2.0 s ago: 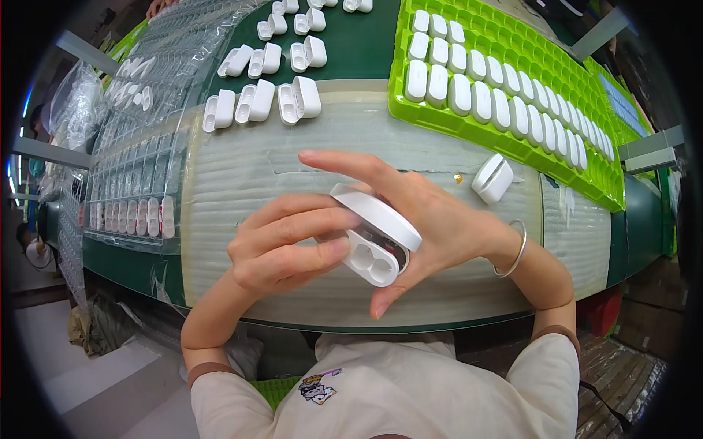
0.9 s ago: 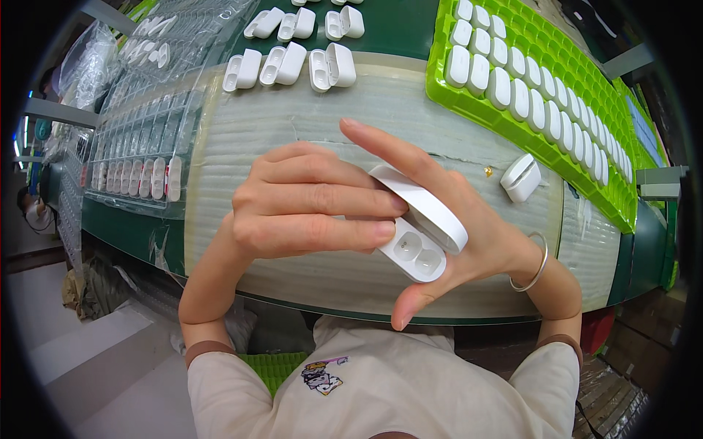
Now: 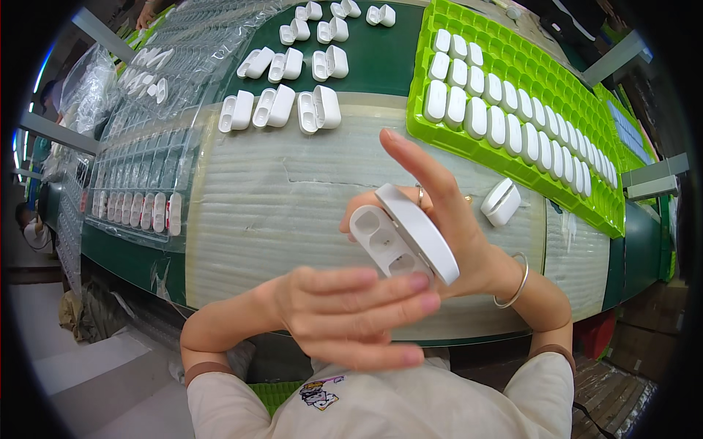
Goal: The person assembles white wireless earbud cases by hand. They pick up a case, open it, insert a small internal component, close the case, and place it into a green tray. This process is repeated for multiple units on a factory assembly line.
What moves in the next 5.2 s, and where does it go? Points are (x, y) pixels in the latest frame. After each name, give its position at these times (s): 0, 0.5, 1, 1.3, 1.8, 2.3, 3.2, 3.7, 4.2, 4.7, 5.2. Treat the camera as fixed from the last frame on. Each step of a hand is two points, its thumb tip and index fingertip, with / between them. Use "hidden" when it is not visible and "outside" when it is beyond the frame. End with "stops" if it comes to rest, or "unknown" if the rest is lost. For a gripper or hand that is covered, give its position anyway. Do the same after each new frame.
white earbud case: (404, 236) (409, 259) (397, 274) (403, 281) (405, 273) (381, 221) (369, 206) (377, 220) (380, 209) (373, 186) (384, 203)
white earbud case insert: (386, 246) (395, 268) (395, 291) (402, 297) (403, 290) (383, 216) (366, 210) (358, 207) (361, 199) (366, 185) (386, 217)
left hand: (377, 325)/(395, 316) (328, 299)/(322, 305) (366, 292)/(378, 315) (351, 356)/(314, 321) (364, 324)/(361, 304) (371, 243)/(359, 218) (376, 226)/(340, 224) (387, 239)/(351, 247) (387, 232)/(350, 243) (377, 207)/(340, 207) (360, 205)/(328, 195)
right hand: (381, 337)/(385, 132) (389, 346)/(393, 137) (456, 363)/(328, 204) (466, 360)/(333, 200) (460, 362)/(341, 183) (438, 236)/(365, 134) (398, 136)/(371, 183) (393, 149)/(383, 196) (403, 152)/(388, 184) (387, 153)/(386, 159) (382, 229)/(388, 167)

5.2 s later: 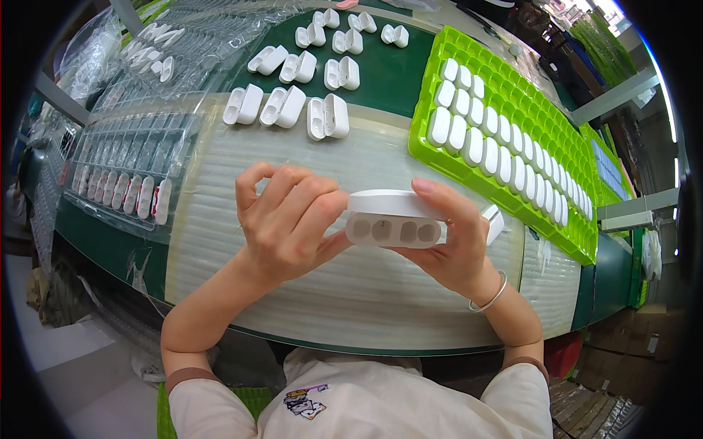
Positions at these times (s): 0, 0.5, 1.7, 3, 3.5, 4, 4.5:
white earbud case: (393, 217) (395, 222) (392, 199) (573, 218) hidden hidden hidden
white earbud case: (327, 116) (327, 116) (327, 116) (327, 116) (327, 116) (335, 122) (365, 145)
left hand: (366, 217)/(338, 203) (366, 224)/(338, 195) (371, 239)/(364, 174) (334, 193)/(342, 154) (107, 129)/(107, 124) (88, 152)/(86, 151) (75, 131)/(79, 128)
right hand: (384, 241)/(410, 184) (384, 248)/(407, 185) (388, 216)/(383, 163) (574, 215)/(570, 207) (438, 145)/(418, 118) (361, 137)/(349, 122) (369, 171)/(374, 154)

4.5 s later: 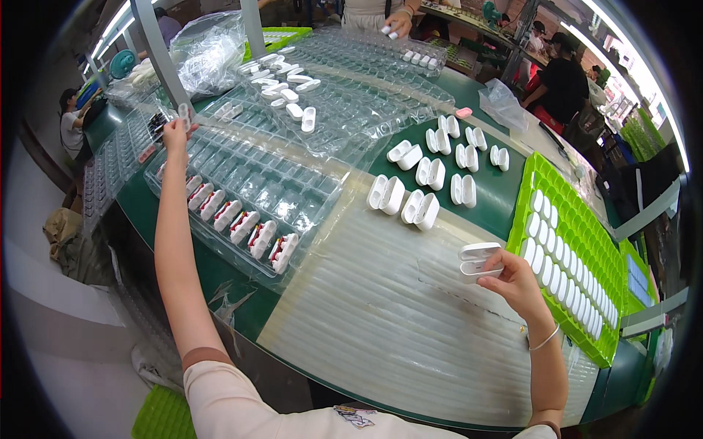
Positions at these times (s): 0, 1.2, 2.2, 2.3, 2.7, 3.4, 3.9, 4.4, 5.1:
white earbud case: (481, 262) (483, 307) (513, 343) (514, 344) (512, 343) (512, 348) (513, 350) (522, 352) (503, 370)
white earbud case insert: (185, 116) (481, 297) (497, 360) (499, 359) (504, 353) (504, 357) (507, 360) (513, 364) (501, 377)
left hand: (183, 119)/(187, 119) (477, 307)/(495, 280) (483, 346)/(500, 347) (484, 345)/(504, 345) (482, 348)/(503, 343) (483, 350)/(501, 347) (478, 351)/(508, 345) (481, 360)/(508, 350) (496, 394)/(500, 396)
right hand: (478, 282)/(484, 270) (477, 323)/(481, 298) (489, 393)/(512, 299) (489, 397)/(509, 298) (492, 399)/(504, 295) (492, 407)/(500, 300) (494, 410)/(499, 303) (502, 419)/(510, 299) (491, 427)/(497, 318)

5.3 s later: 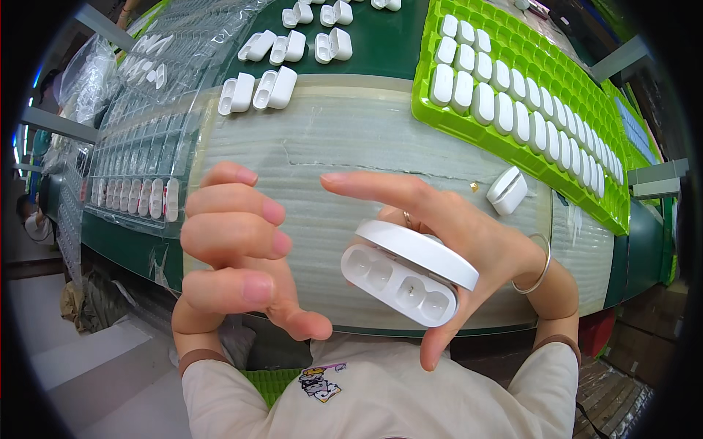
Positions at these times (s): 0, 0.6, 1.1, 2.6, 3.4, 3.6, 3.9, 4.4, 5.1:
white earbud case: (410, 269) (413, 254) (415, 238) (406, 238) (410, 210) (411, 205) (408, 209) (400, 195) (369, 174)
white earbud case insert: (398, 285) (404, 274) (405, 258) (405, 230) (404, 227) (406, 227) (401, 231) (398, 209) (353, 161)
left hand: (332, 337)/(259, 288) (365, 277)/(372, 279) (343, 324)/(319, 296) (344, 280)/(354, 228) (378, 236)/(394, 228) (374, 233)/(394, 225) (375, 235)/(394, 221) (374, 212)/(385, 196) (376, 207)/(317, 201)
right hand: (425, 371)/(337, 176) (430, 363)/(349, 157) (434, 351)/(362, 130) (487, 265)/(340, 204) (390, 296)/(355, 158) (388, 293)/(358, 147) (386, 307)/(358, 148) (410, 288)/(351, 126) (411, 100)/(384, 150)

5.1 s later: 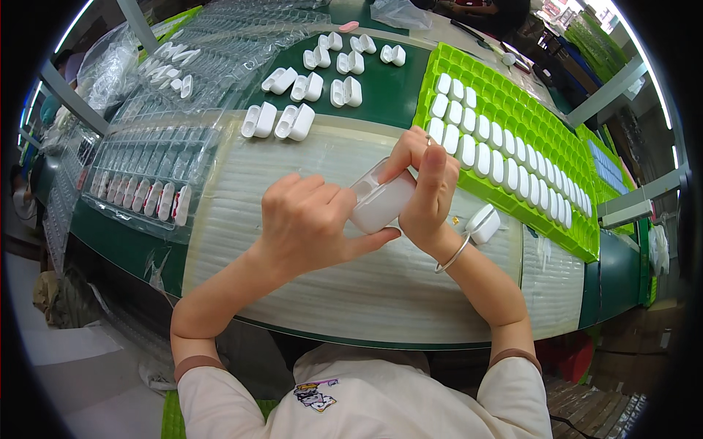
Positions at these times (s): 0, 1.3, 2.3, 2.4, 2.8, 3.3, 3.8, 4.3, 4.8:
white earbud case: (381, 198) (394, 207) (404, 181) (404, 178) (464, 171) (577, 227) (565, 197) hidden hidden
white earbud case insert: (370, 187) (396, 220) (404, 182) (403, 181) hidden hidden hidden hidden hidden
left hand: (379, 228)/(335, 217) (374, 209)/(341, 203) (332, 220)/(317, 163) (364, 210)/(347, 150) (361, 204)/(358, 169) (369, 201)/(366, 186) (299, 149)/(298, 137) (123, 120)/(121, 118) (144, 108)/(138, 115)
right hand: (423, 144)/(394, 180) (384, 238)/(397, 178) (397, 210)/(403, 146) (396, 207)/(405, 142) (457, 189)/(464, 152) (583, 227)/(580, 222) (564, 198)/(561, 188) (382, 164)/(366, 135) (345, 150)/(307, 130)

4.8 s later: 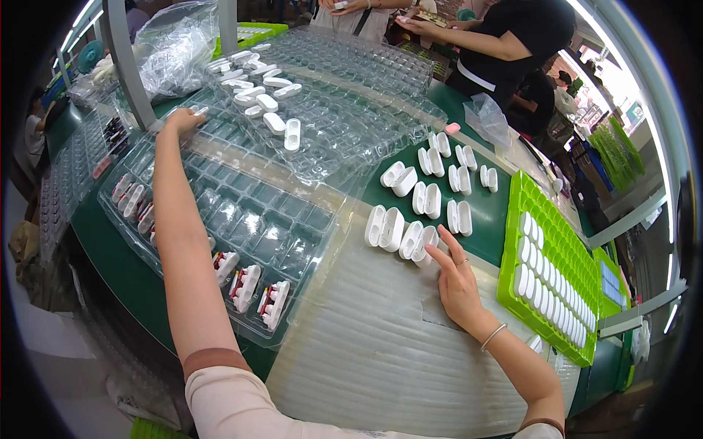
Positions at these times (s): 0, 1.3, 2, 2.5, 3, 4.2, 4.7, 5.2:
white earbud case: (418, 243) (434, 249) (508, 299) (473, 335) (486, 339) (510, 333) (527, 369) (527, 372)
white earbud case insert: (198, 113) (258, 63) (501, 302) (469, 312) (477, 312) (487, 320) (496, 384) (497, 390)
white earbud case insert: hidden (278, 54) (455, 369) (455, 369) (455, 369) (455, 369) hidden hidden
left hand: (204, 118)/(193, 122) (261, 74)/(254, 65) (495, 316)/(499, 290) (472, 312)/(466, 301) (466, 313)/(471, 305) (479, 332)/(494, 320) (484, 381)/(498, 382) (484, 389)/(499, 388)
right hand: (448, 274)/(427, 251) (426, 265)/(440, 256) (494, 310)/(496, 284) (467, 349)/(456, 325) (480, 351)/(467, 326) (485, 344)/(514, 307) (494, 402)/(515, 340) (498, 421)/(507, 337)

